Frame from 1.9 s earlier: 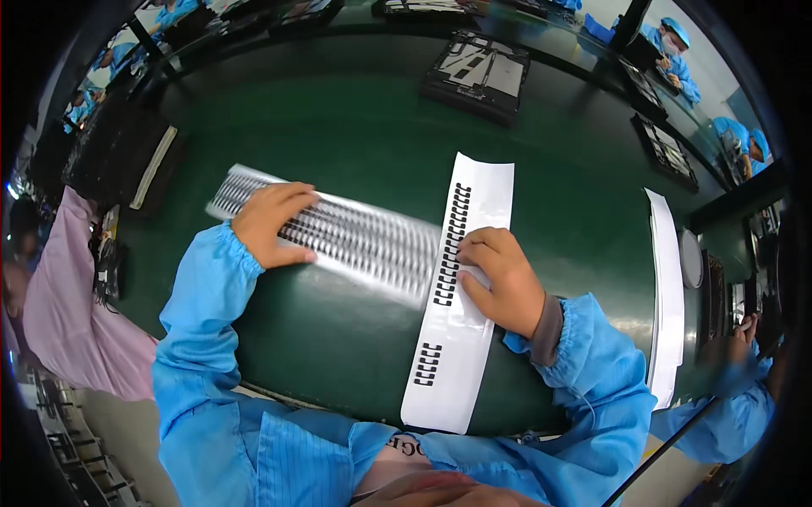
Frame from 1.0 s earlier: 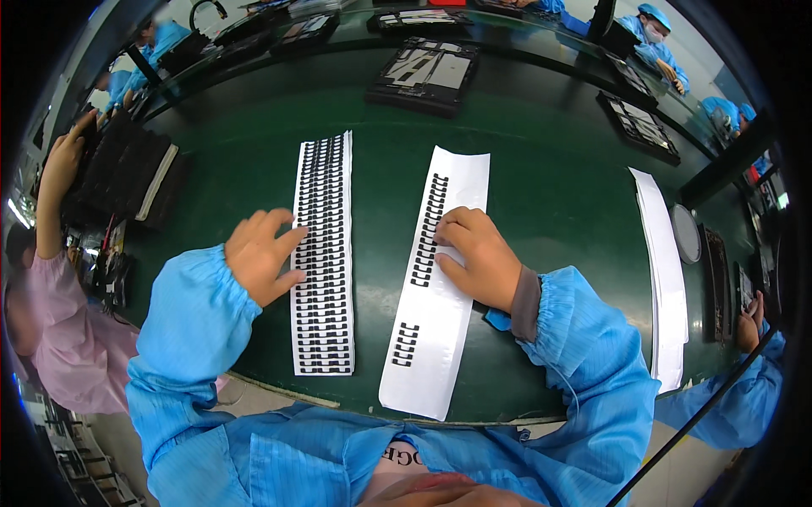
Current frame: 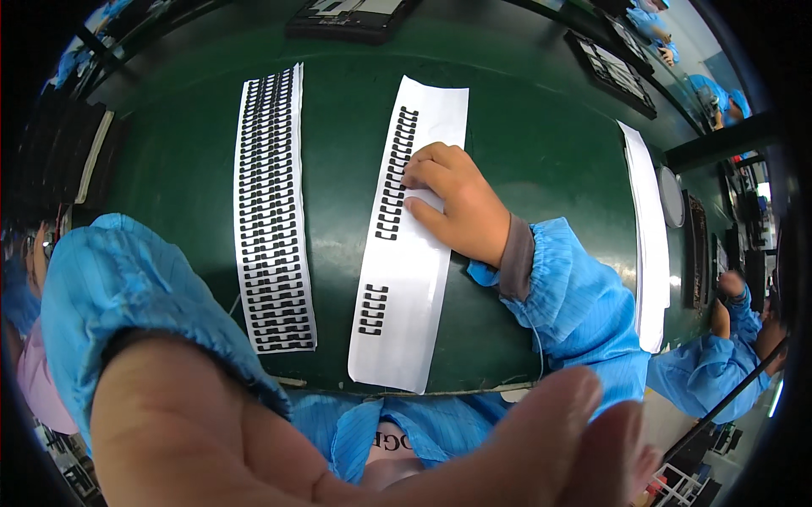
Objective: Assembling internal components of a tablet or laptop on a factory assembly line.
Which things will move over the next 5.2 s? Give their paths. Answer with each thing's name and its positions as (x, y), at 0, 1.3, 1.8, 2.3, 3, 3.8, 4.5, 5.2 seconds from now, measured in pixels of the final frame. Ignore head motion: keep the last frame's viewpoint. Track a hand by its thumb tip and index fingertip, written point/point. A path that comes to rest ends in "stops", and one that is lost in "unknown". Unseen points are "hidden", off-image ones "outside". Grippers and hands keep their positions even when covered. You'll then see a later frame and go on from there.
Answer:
open black tablet chassis: (351, 13) (605, 80) (614, 74) (597, 68) (514, 220) (507, 211) (488, 226) (483, 227)
left hand: (541, 423)/(570, 375) (557, 46)/(545, 50) (540, 20)/(534, 24) (490, 6)/(507, 2) (360, 329)/(387, 285) (372, 234)/(380, 183) (407, 318)/(436, 306) (404, 320)/(432, 310)
right hand: (419, 202)/(411, 182) (627, 97)/(627, 90) (639, 79)/(639, 86) (675, 91)/(662, 75) (613, 239)/(619, 225) (387, 144)/(395, 143) (506, 314)/(512, 307) (501, 316)/(507, 307)

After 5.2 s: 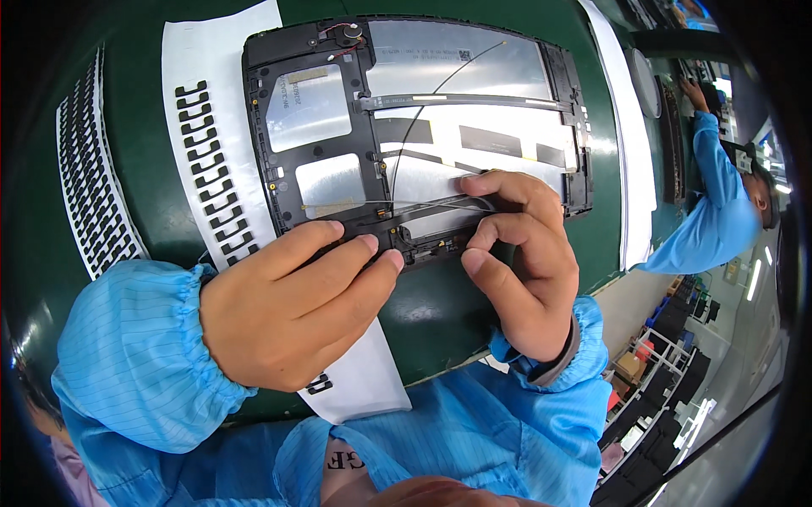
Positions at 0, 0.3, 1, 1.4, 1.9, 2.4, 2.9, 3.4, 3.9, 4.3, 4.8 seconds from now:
open black tablet chassis: (416, 137) (419, 139) (421, 135) (421, 134) (421, 130) (422, 123) (432, 145) (432, 145) (441, 140) (478, 136) (450, 125)
left hand: (340, 306)/(374, 280) (342, 305)/(375, 280) (375, 305)/(397, 275) (373, 306)/(396, 282) (380, 302)/(406, 271) (375, 293)/(408, 261) (272, 344)/(278, 278) (268, 346)/(271, 279) (370, 296)/(413, 260) (372, 290)/(430, 252) (453, 249)/(497, 218)
right hand: (471, 261)/(479, 250) (472, 259)/(479, 250) (479, 264)/(484, 244) (470, 268)/(477, 248) (480, 268)/(484, 243) (478, 252)/(474, 237) (320, 339)/(313, 333) (426, 377)/(432, 370) (563, 275)/(574, 266) (578, 259)/(588, 248) (545, 222)/(553, 213)

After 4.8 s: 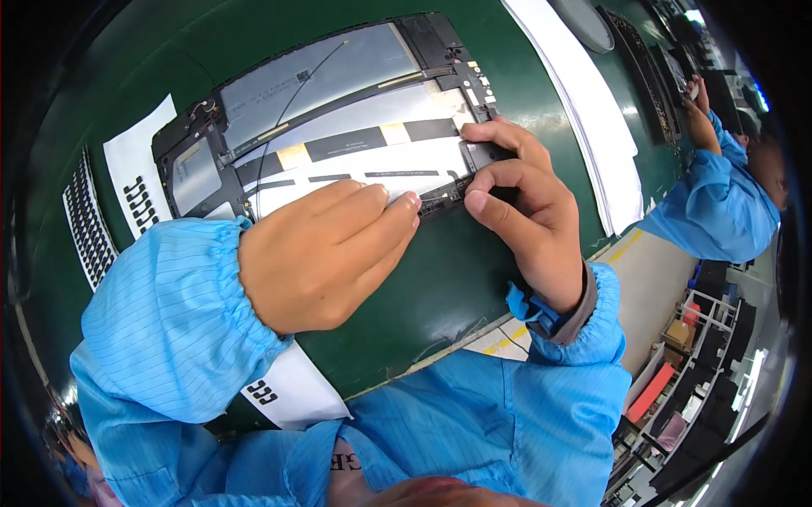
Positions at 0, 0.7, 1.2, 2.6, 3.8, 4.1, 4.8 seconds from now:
open black tablet chassis: (330, 142) (334, 141) (330, 136) (354, 153) (322, 125) (297, 148) (211, 9)
left hand: (363, 258)/(397, 216) (392, 265)/(432, 220) (397, 267)/(426, 215) (155, 320)/(142, 239) (77, 352)/(44, 252) (209, 276)/(182, 200) (232, 298)/(201, 234)
right hand: (468, 204)/(474, 193) (470, 205)/(476, 194) (483, 214)/(487, 188) (492, 193)/(507, 142) (511, 117)/(512, 87) (520, 89)/(506, 77) outside

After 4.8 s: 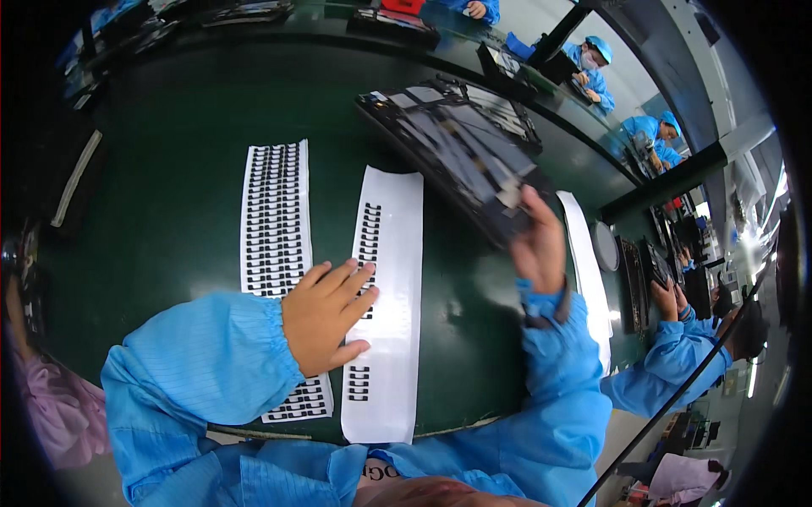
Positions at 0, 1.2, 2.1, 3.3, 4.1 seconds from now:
white sheet with few black stickers: (384, 304) (384, 304) (388, 307) (385, 321) (385, 321)
open black tablet chassis: (457, 162) (306, 70) hidden hidden hidden
open black tablet chassis: (495, 112) (455, 100) (502, 221) (466, 305) (464, 311)
left hand: (357, 344)/(371, 290) (398, 105)/(383, 96) (358, 327)/(388, 271) (360, 374)/(371, 361) (395, 397)/(415, 385)
right hand: (527, 186)/(516, 179) (504, 131)/(517, 140) (604, 260)/(591, 243) (396, 369)/(398, 356) (494, 382)/(494, 374)

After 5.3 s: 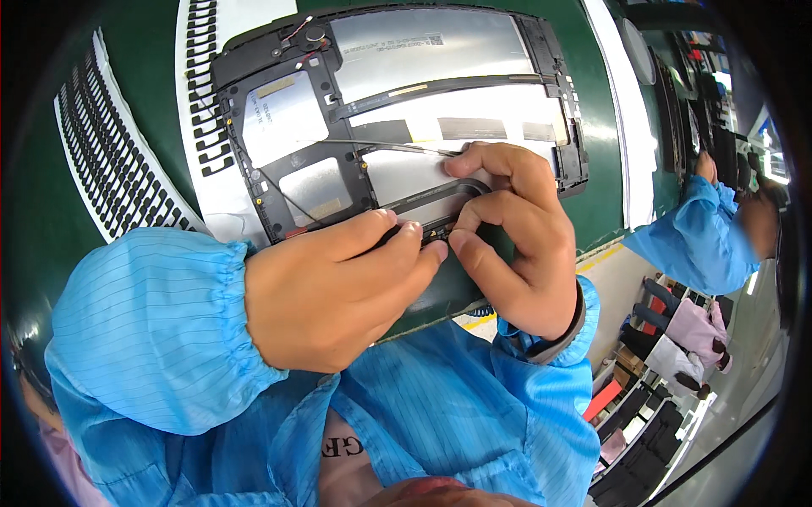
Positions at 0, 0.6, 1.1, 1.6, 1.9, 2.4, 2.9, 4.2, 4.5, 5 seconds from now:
white sheet full of black stickers: (112, 165) (112, 165) (112, 165) (124, 196) (126, 217) (119, 216) (93, 233) (115, 68) stops
open black tablet chassis: (396, 127) (398, 126) (398, 125) (410, 126) (410, 126) (410, 126) (410, 126) (427, 108) (441, 104) (442, 108)
left hand: (374, 298)/(409, 264) (370, 296)/(409, 265) (383, 290)/(416, 255) (238, 306)/(243, 260) (232, 315)/(248, 285) (225, 311)/(241, 284) (193, 360)/(197, 333) (470, 250)/(489, 227) (459, 249)/(493, 228) (441, 255)/(485, 230)
right hand: (465, 241)/(472, 235) (465, 251)/(469, 231) (458, 253)/(466, 237) (333, 332)/(316, 320) (298, 301)/(295, 288) (267, 312)/(265, 313) (571, 255)/(587, 249) (536, 210)/(545, 203) (548, 207)/(558, 198) (528, 217)/(542, 201)

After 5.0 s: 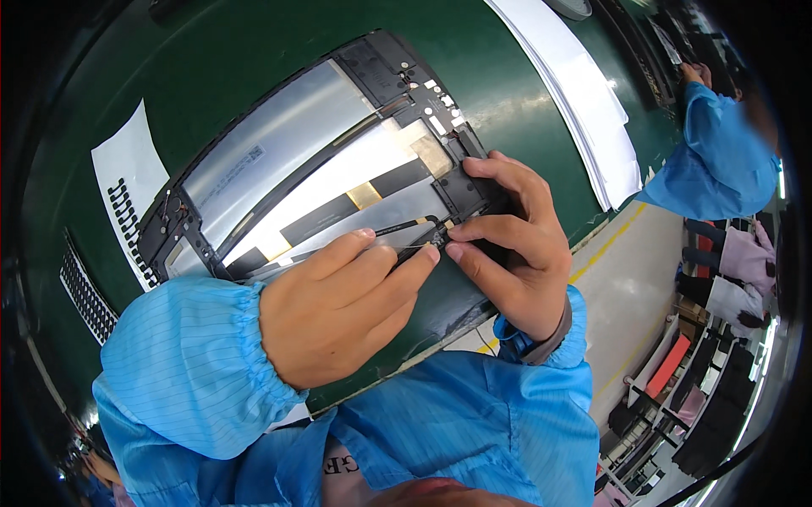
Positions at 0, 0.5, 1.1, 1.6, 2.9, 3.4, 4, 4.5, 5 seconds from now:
white sheet full of black stickers: (86, 292) (86, 292) (86, 292) (86, 292) (125, 361) (118, 358) (110, 355) stops
white sheet with few black stickers: (131, 203) (131, 203) (131, 203) (131, 203) (131, 203) (131, 203) (193, 270) (202, 301) (202, 301)
open black tablet chassis: (324, 184) (294, 185) (320, 189) (293, 34) (35, 185) (35, 185) hidden hidden hidden
open black tablet chassis: hidden hidden outside outside outside (168, 15) (350, 20) (301, 244) (301, 244)
left hand: (373, 319)/(402, 288) (361, 312)/(405, 273) (236, 364)/(215, 329) (256, 361)/(231, 326) (153, 355)/(118, 314) (101, 77)/(90, 84) (197, 298)/(154, 250) (245, 362)/(209, 316) (238, 362)/(206, 328)
right hand: (457, 253)/(459, 235) (463, 236)/(462, 226) (493, 93)/(484, 70) outside outside outside outside (407, 310)/(404, 287) (257, 360)/(245, 356)

